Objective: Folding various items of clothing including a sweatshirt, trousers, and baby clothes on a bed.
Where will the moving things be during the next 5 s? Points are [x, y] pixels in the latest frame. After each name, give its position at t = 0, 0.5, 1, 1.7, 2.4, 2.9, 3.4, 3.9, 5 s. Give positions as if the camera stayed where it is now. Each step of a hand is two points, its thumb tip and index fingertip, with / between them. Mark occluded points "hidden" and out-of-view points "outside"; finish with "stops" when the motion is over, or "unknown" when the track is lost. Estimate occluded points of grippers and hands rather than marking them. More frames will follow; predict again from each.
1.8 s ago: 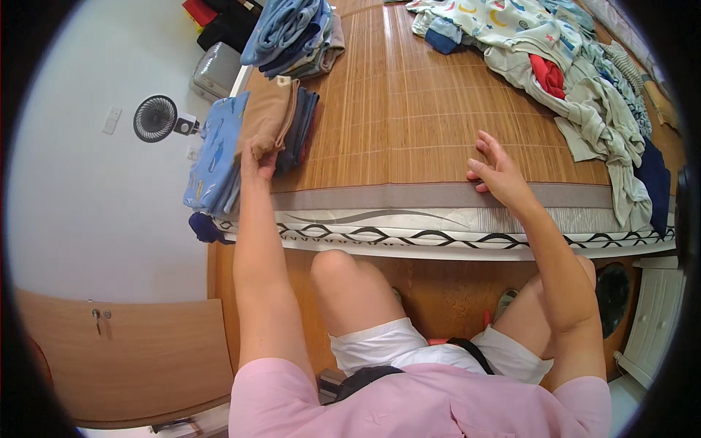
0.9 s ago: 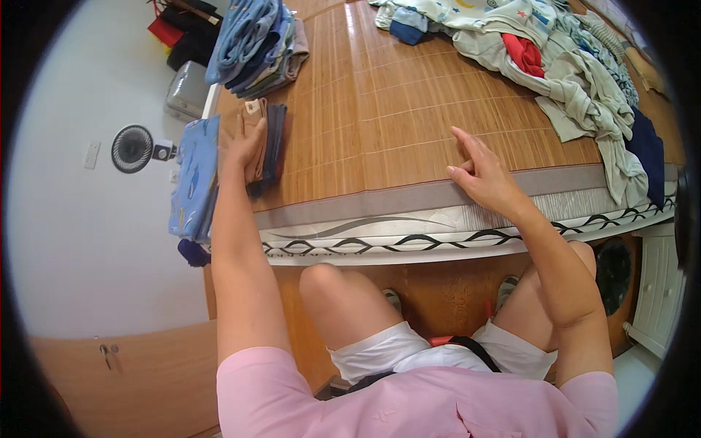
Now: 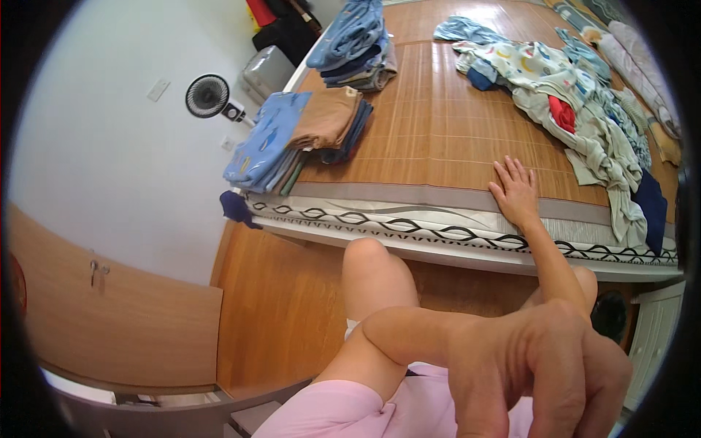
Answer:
white patterned baby sweatshirt: [531, 66] [531, 66] [531, 66] [531, 66] [538, 55] [501, 168] [500, 183] [502, 237] [534, 273]
left hand: outside outside [584, 387]/[594, 383] [450, 184]/[440, 160] [457, 187]/[448, 161] [461, 207]/[450, 165] [462, 242]/[473, 216] [451, 244]/[440, 238] [554, 124]/[546, 97]

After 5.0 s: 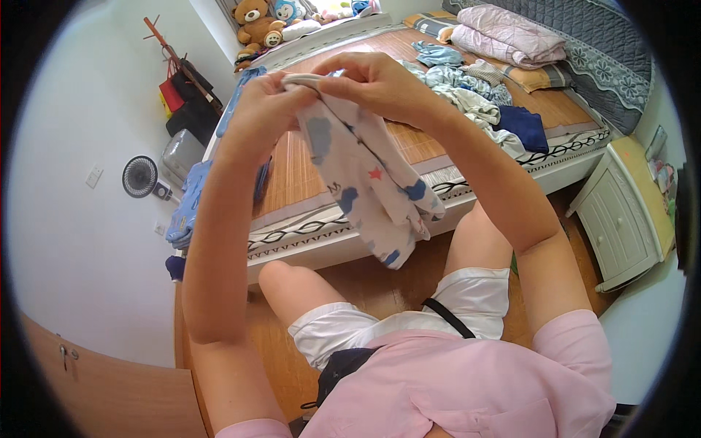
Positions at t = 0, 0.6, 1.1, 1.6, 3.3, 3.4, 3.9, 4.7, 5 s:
white patterned baby sweatshirt: [361, 164] [304, 108] [310, 122] [293, 149] [342, 182] [344, 183] [343, 181] [339, 241] [287, 181]
left hand: [315, 89]/[318, 83] [194, 36]/[202, 33] [189, 21]/[199, 17] [170, 94]/[174, 98] [284, 280]/[280, 273] [295, 288]/[288, 275] [296, 284]/[288, 270] [106, 222]/[104, 209] [127, 147]/[130, 137]
right hand: [326, 93]/[321, 89] [417, 140]/[418, 131] [368, 204]/[374, 171] [475, 114]/[470, 110] [403, 132]/[406, 131] [415, 138]/[420, 138] [416, 136]/[418, 138] [428, 80]/[431, 87] [400, 64]/[403, 70]

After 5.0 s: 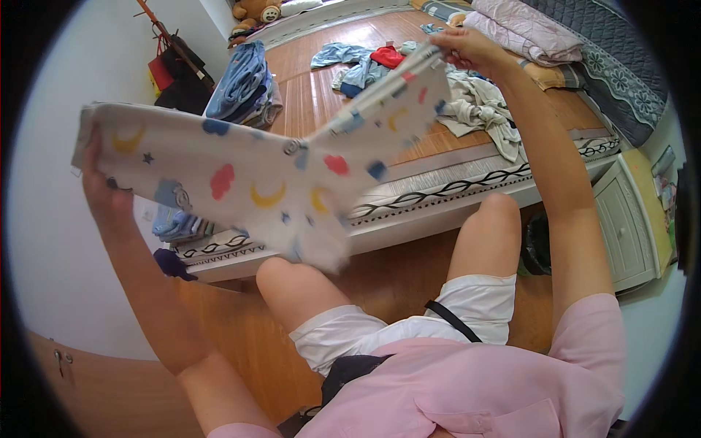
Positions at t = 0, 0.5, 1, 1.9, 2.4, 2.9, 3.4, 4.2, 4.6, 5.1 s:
white patterned baby sweatshirt: [296, 181] [335, 171] [341, 177] [359, 178] [364, 178] [367, 177] [355, 183] [344, 183] [348, 159] [358, 173]
left hand: [101, 139]/[106, 125] [321, 282]/[318, 266] [355, 313]/[361, 298] [302, 174]/[292, 177] [344, 177]/[332, 158] [341, 165]/[326, 150] [340, 159]/[324, 143] [323, 189]/[323, 176] [307, 182]/[310, 181] [327, 188]/[325, 183]
right hand: [429, 47]/[430, 54] [437, 127]/[435, 129] [455, 150]/[460, 154] [430, 126]/[437, 122] [389, 160]/[390, 138] [389, 151]/[391, 128] [402, 283]/[400, 269] [355, 295]/[350, 286] [323, 141]/[292, 149] [412, 111]/[400, 116]

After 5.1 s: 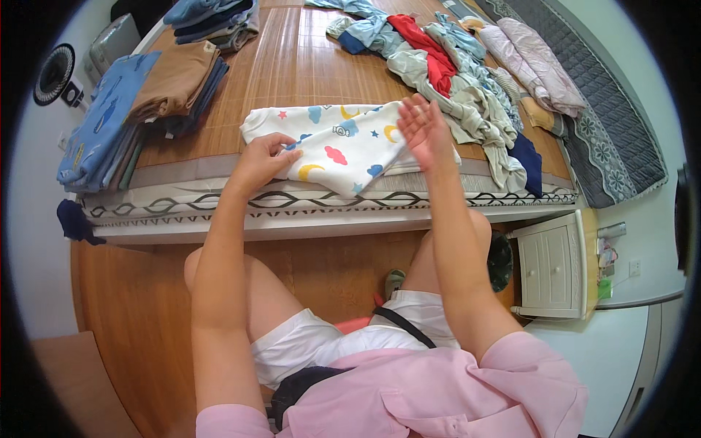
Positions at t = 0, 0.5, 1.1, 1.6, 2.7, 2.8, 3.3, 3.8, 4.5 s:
white patterned baby sweatshirt: [345, 146] [348, 146] [348, 143] [347, 141] [370, 133] [382, 135] [390, 132] [401, 135] [384, 135]
left hand: [301, 154]/[296, 146] [303, 150]/[296, 144] [300, 133]/[286, 138] [289, 135]/[270, 132] [294, 114]/[287, 102] [326, 104]/[317, 88] [369, 158]/[372, 133] [333, 134]/[324, 130] [336, 142]/[325, 144]
right hand: [437, 102]/[415, 98] [391, 106]/[398, 110] [413, 117]/[427, 112] [362, 148]/[369, 119] [318, 197]/[335, 149] [319, 199]/[338, 151] [370, 207]/[371, 193] [364, 141]/[380, 108] [349, 149]/[360, 125]

